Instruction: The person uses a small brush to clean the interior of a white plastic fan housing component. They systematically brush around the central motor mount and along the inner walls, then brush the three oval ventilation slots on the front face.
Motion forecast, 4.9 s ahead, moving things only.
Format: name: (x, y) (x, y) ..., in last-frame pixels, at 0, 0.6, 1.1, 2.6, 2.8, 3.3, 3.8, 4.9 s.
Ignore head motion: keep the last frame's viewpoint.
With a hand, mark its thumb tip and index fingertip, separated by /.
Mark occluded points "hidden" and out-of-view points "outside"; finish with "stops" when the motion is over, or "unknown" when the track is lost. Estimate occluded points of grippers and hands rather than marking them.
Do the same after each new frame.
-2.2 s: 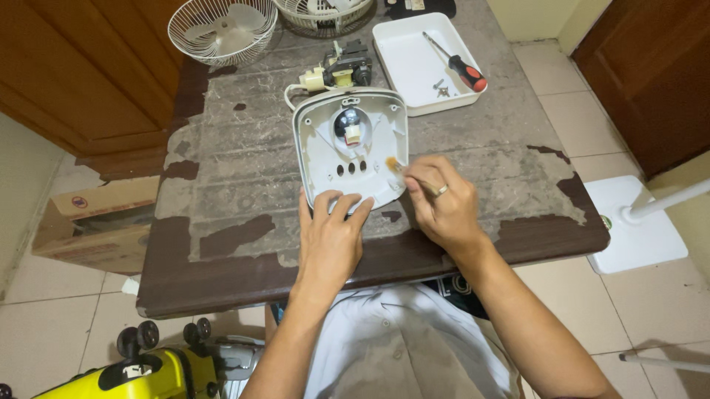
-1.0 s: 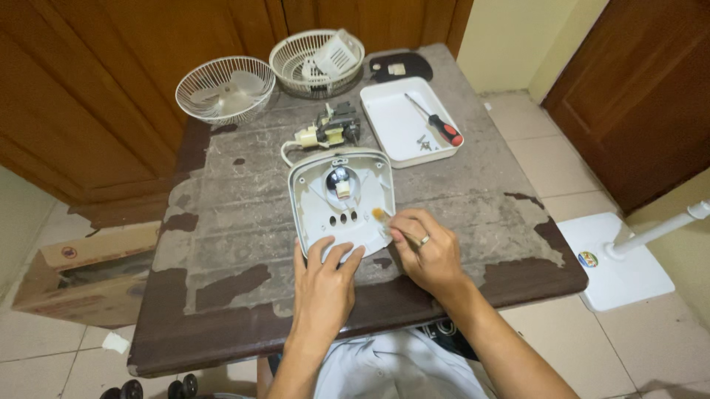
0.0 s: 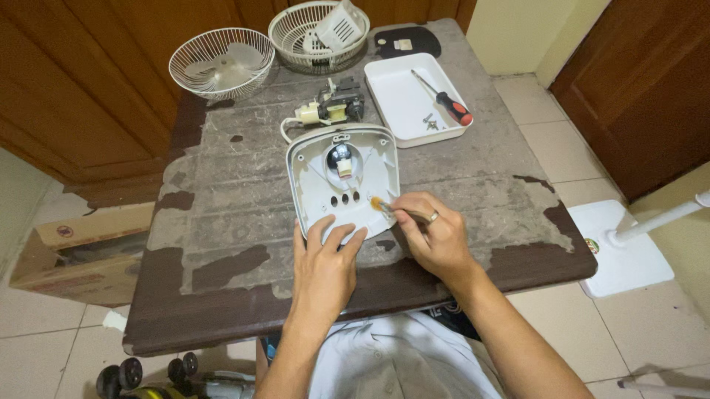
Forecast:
right hand: (397, 210)/(397, 205) (391, 213)/(393, 207) (390, 214)/(392, 212) (397, 208)/(398, 206) (394, 208)/(398, 203) (396, 210)/(397, 205) (392, 213)/(395, 208) (386, 222)/(390, 223)

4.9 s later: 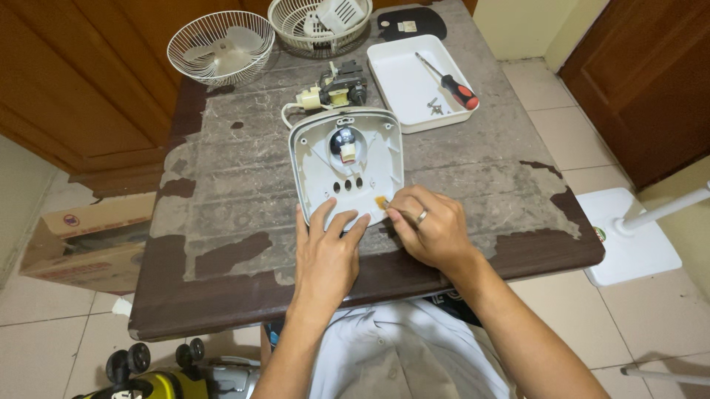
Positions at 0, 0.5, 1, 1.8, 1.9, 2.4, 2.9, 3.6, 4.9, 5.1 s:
small brush with orange bristles: (399, 211) (395, 213) (399, 204) (402, 198) (404, 191) (406, 199) (396, 203) (391, 205) (376, 188) (374, 190)
left hand: (352, 243)/(367, 216) (352, 245)/(368, 216) (352, 244)/(367, 217) (352, 244)/(368, 217) (350, 246)/(366, 218) (352, 245)/(367, 218) (352, 245)/(367, 218) (350, 244)/(366, 217) (352, 230)/(334, 190) (352, 231)/(335, 191)
right hand: (390, 209)/(394, 209) (389, 211)/(390, 209) (396, 200)/(398, 199) (404, 195)/(403, 192) (408, 191)/(407, 188) (405, 194)/(406, 193) (399, 201)/(399, 199) (393, 204)/(393, 198) (375, 186)/(375, 183) (372, 188)/(374, 186)

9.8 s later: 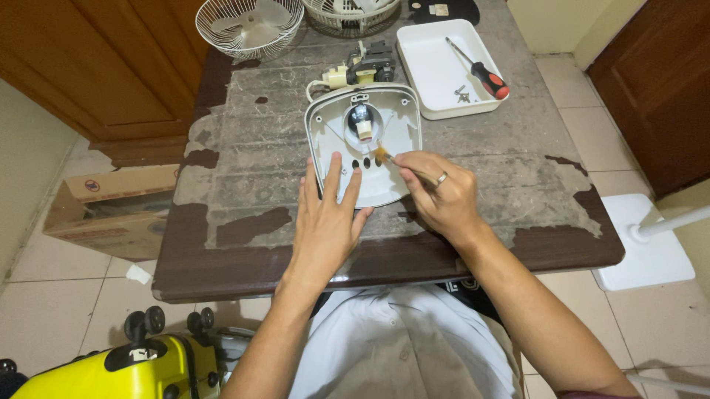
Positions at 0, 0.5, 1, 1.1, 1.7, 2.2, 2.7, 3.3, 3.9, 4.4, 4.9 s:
small brush with orange bristles: (402, 166) (404, 173) (411, 180) (409, 180) (400, 172) (398, 172) (395, 176) (398, 180) (399, 183) (393, 184) (392, 189)
right hand: (401, 167)/(402, 161) (403, 170)/(405, 171) (406, 172)/(410, 176) (407, 172)/(408, 177) (400, 172)/(399, 169) (393, 177)/(395, 167) (390, 179)/(393, 173) (398, 179)/(397, 175) (396, 180)/(398, 178) (394, 183)/(391, 178) (396, 182)/(391, 182)

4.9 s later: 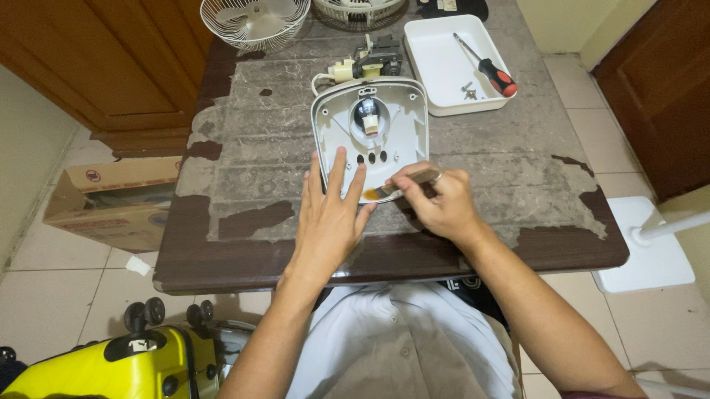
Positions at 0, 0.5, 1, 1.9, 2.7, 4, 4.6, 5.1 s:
small brush with orange bristles: (396, 185) (401, 176) (407, 173) (401, 167) (401, 166) (413, 175) (405, 173) (407, 181)
right hand: (401, 178)/(396, 177) (404, 175)/(400, 173) (410, 167)/(406, 167) (400, 169)/(399, 161) (401, 170)/(397, 162) (411, 166)/(412, 168) (403, 170)/(403, 168) (404, 174)/(404, 173)

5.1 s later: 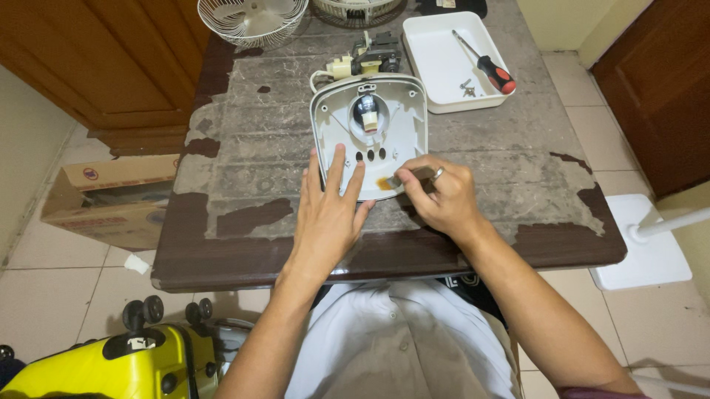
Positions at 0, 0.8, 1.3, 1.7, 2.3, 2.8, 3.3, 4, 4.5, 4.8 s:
small brush with orange bristles: (406, 178) (399, 167) (396, 171) (394, 170) (391, 171) (388, 177) (382, 166) (385, 166) (380, 155) (382, 166)
left hand: (373, 204)/(360, 164) (373, 203)/(360, 165) (368, 202)/(342, 149) (366, 200)/(344, 159) stops
right hand: (403, 171)/(403, 171) (396, 172)/(396, 162) (394, 173)/(392, 163) (394, 173)/(394, 163) (394, 171)/(391, 166) (386, 169)/(386, 169) (376, 159)/(379, 162) (380, 161)/(381, 162) (379, 156)/(379, 150) (374, 161)/(380, 159)

